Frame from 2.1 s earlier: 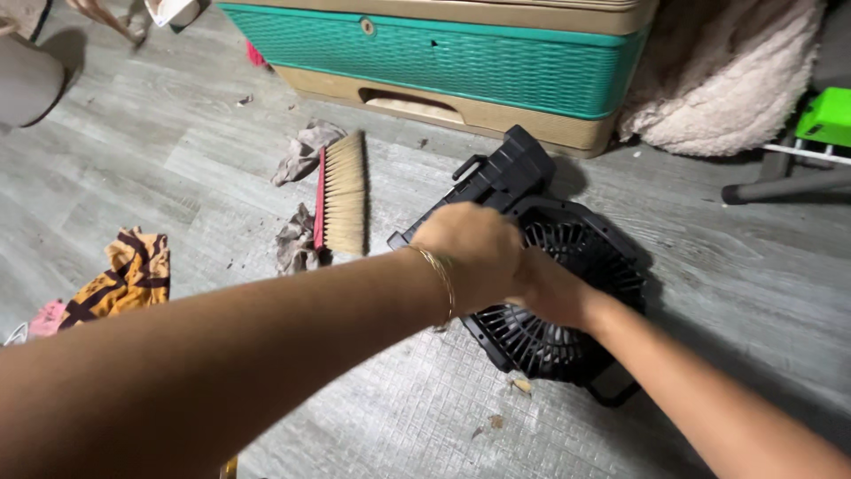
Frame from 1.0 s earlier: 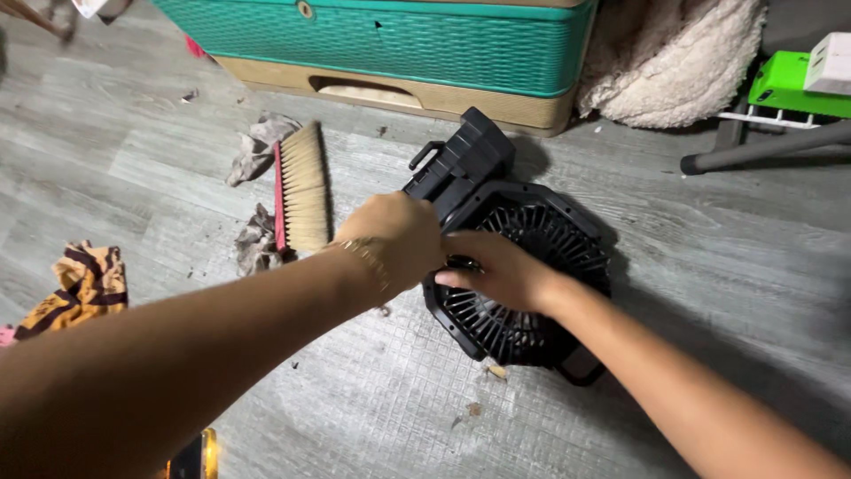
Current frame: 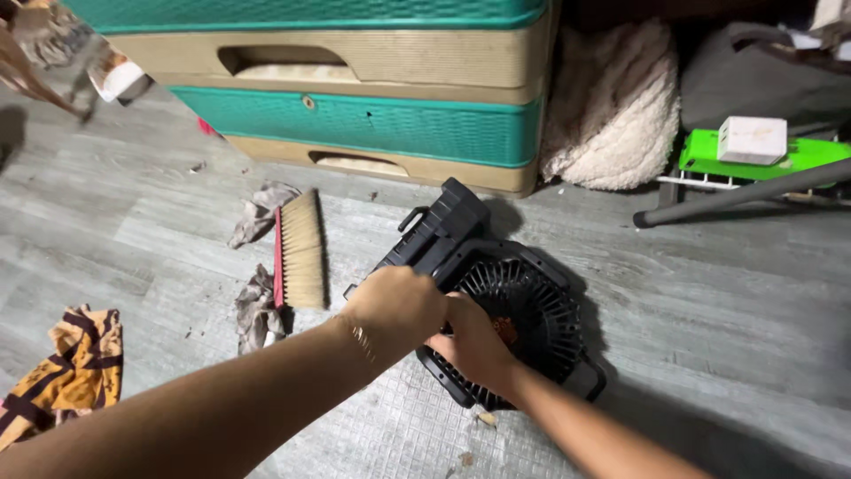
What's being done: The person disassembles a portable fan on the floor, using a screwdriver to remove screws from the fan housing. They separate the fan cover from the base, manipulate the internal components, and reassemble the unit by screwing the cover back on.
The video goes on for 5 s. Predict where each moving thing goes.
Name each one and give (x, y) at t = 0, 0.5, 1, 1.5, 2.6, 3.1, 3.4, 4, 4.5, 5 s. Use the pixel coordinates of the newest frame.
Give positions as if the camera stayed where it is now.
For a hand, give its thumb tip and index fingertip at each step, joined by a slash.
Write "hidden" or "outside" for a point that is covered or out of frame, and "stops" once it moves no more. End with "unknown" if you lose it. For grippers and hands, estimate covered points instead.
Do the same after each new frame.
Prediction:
black portable fan: (485, 295) (479, 314) (489, 303) (483, 301) (480, 295) (472, 300) (480, 309) (480, 305) (489, 303) (488, 297)
left hand: (429, 339)/(407, 328) (426, 340)/(412, 334) (418, 357)/(399, 348) (439, 360)/(430, 362) (423, 330)/(421, 324) (419, 320)/(404, 317) (440, 315)/(396, 330) (417, 356)/(417, 335) (453, 359)/(422, 351) (388, 361)/(384, 352)
right hand: (419, 333)/(421, 323) (433, 355)/(425, 345) (415, 354)/(414, 330) (434, 355)/(428, 340) (408, 348)/(406, 323) (427, 331)/(418, 318) (422, 341)/(411, 331) (441, 346)/(423, 323) (424, 350)/(422, 332) (424, 346)/(410, 348)

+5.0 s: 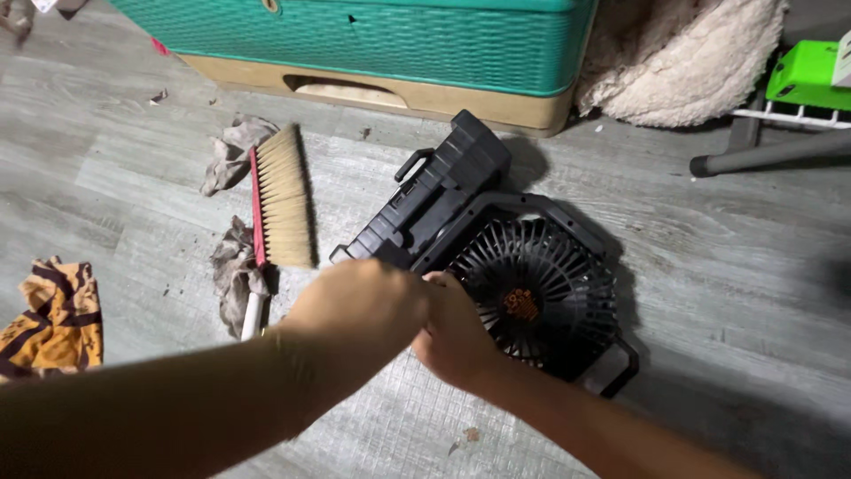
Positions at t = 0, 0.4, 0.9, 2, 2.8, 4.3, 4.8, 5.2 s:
dark-handled screwdriver: hidden hidden hidden (404, 290) (403, 291) hidden (404, 262) hidden
left hand: (373, 330)/(370, 320) (414, 301)/(380, 292) (371, 312)/(372, 297) (404, 305)/(379, 277) (412, 323)/(392, 274) (411, 297)/(385, 286) (428, 277)/(376, 285) (393, 300)/(383, 292)
right hand: (415, 313)/(398, 316) (388, 317)/(387, 312) (392, 313)/(385, 312) (388, 295)/(392, 280) (398, 298)/(394, 295) (393, 306)/(388, 299) (403, 299)/(399, 292) (409, 314)/(394, 293)

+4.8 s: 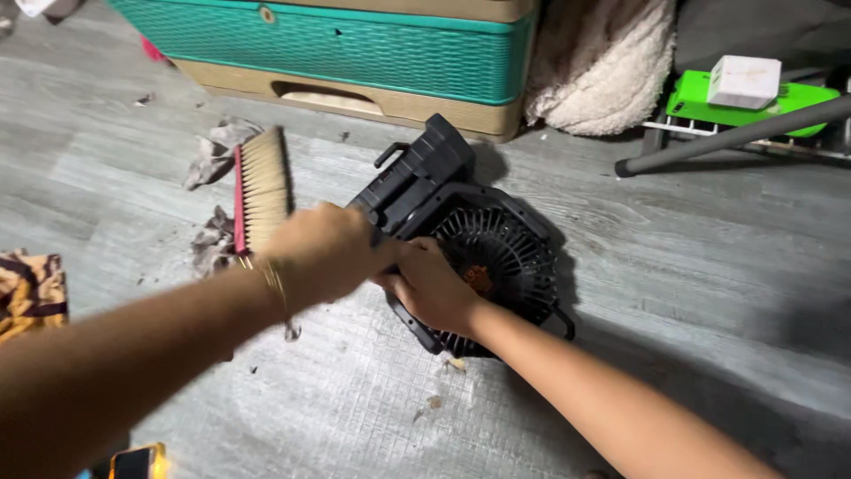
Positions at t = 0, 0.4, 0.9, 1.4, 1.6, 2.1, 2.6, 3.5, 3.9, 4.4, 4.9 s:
black portable fan: (459, 242) (452, 239) (434, 245) (411, 243) (420, 253) (427, 266) (415, 247) (428, 251) (441, 251) (398, 276) (360, 297)
dark-handled screwdriver: (378, 241) hidden hidden hidden hidden hidden hidden (321, 223) (271, 236) (318, 238) (318, 246)
left hand: (399, 253)/(351, 262) (367, 277)/(358, 271) (390, 273)/(365, 260) (388, 267)/(371, 270) (385, 282)/(361, 275) (392, 196)/(397, 215) (416, 197)/(410, 220) (352, 212)/(333, 230) (281, 210)/(274, 224) (307, 215)/(308, 230) (305, 219)/(304, 238)
right hand: (376, 278)/(372, 271) (382, 289)/(368, 272) (373, 284)/(371, 266) (396, 284)/(380, 267) (395, 285)/(398, 269) (433, 268)/(431, 269) (419, 291)/(420, 280) (503, 183)/(516, 158) (503, 204)/(520, 199) (479, 246)/(496, 235) (435, 299)/(470, 286)

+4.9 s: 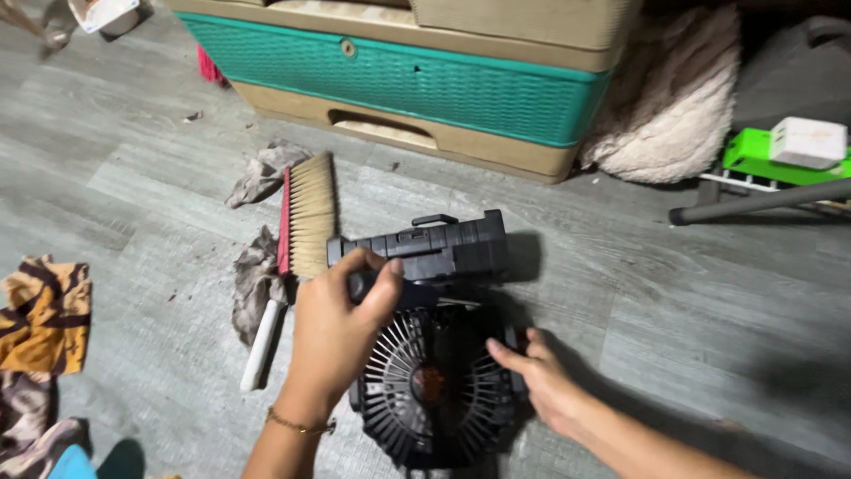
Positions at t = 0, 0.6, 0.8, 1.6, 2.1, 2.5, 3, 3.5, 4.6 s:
black portable fan: (428, 343) (404, 351) (395, 350) (381, 317) (391, 303) (395, 300) (390, 315) (407, 364) (421, 352)
dark-handled screwdriver: (406, 293) (325, 345) (324, 342) (335, 327) (360, 323) (417, 306) (444, 302) (459, 299) hidden
left hand: (397, 266)/(388, 283) (304, 321)/(302, 349) (302, 314)/(303, 344) (319, 309)/(314, 330) (371, 311)/(363, 314) (438, 293)/(416, 287) (461, 287)/(430, 296) (475, 323)/(460, 291) (467, 329)/(428, 327)
right hand: (492, 346)/(517, 331) (475, 345)/(505, 314) (500, 319)/(502, 300) (467, 291)/(461, 279) (464, 287)/(455, 279) (470, 292)/(458, 282) (478, 302)/(470, 290) (458, 336)/(457, 322) (451, 338)/(443, 328)

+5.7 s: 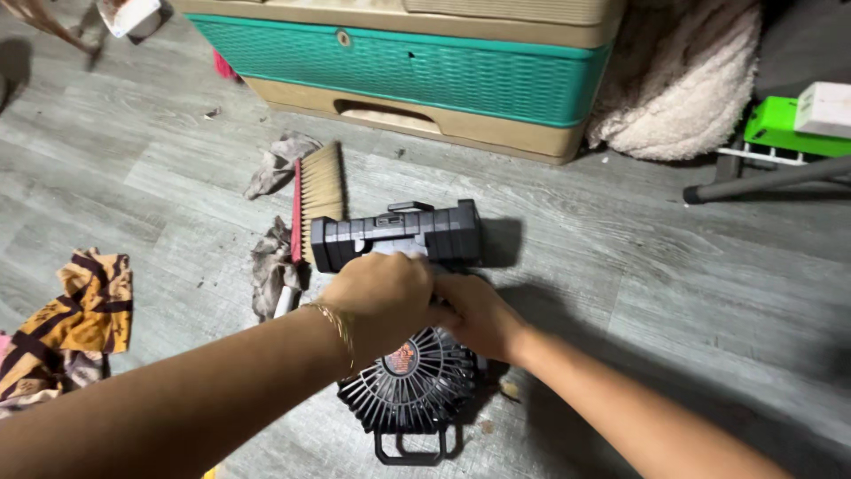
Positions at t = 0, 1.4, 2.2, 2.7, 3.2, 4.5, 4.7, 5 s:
left hand: (423, 320)/(413, 294) (432, 319)/(398, 306) (432, 302)/(432, 290) (416, 335)/(425, 316) (400, 340)/(394, 326) (410, 347)/(405, 344) (437, 330)/(414, 320) (433, 330)/(419, 324)
right hand: (421, 315)/(421, 298) (433, 317)/(431, 307) (447, 304)/(422, 282) (434, 318)/(419, 295) (432, 326)/(415, 309) (439, 335)/(418, 309) (436, 328)/(424, 307) (433, 336)/(423, 308)

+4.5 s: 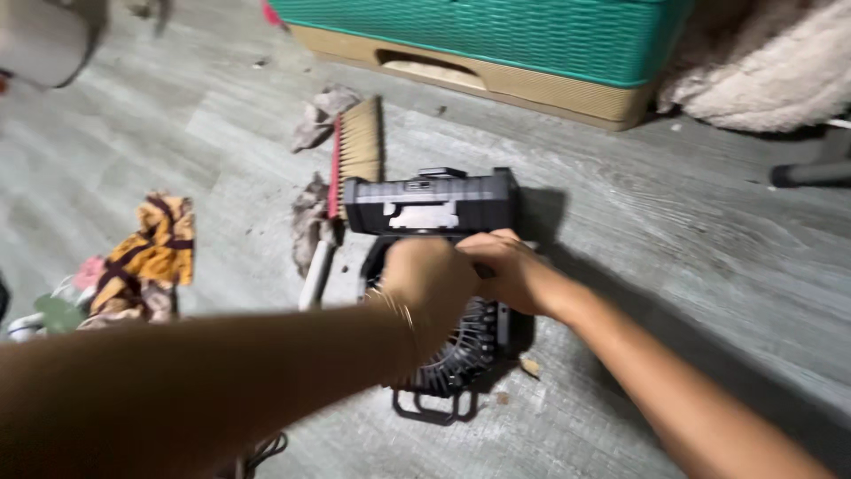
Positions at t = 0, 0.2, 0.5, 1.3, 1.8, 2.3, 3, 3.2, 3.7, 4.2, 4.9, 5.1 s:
black portable fan: (432, 290) (443, 285) (444, 284) (444, 275) (448, 278) (440, 280) (431, 286) (437, 283) (435, 287) (448, 286) (433, 281) (455, 277)
left hand: (439, 298)/(435, 295) (467, 285)/(446, 273) (463, 284)/(451, 278) (460, 275)/(450, 269) (465, 279)/(456, 261) (427, 292)/(430, 276) (459, 263)/(455, 261) (454, 269)/(453, 258) (468, 246)/(445, 241) (480, 266)/(461, 268) (437, 280)/(440, 276) (446, 283)/(451, 268)
right hand: (469, 290)/(450, 263) (468, 283)/(458, 262) (463, 290)/(456, 263) (469, 282)/(461, 252) (471, 278)/(469, 262) (486, 270)/(466, 244) (491, 255)/(477, 259) (491, 257)/(478, 244) (490, 269)/(472, 247) (489, 264)/(482, 262) (459, 279)/(458, 268) (457, 278)/(462, 279)

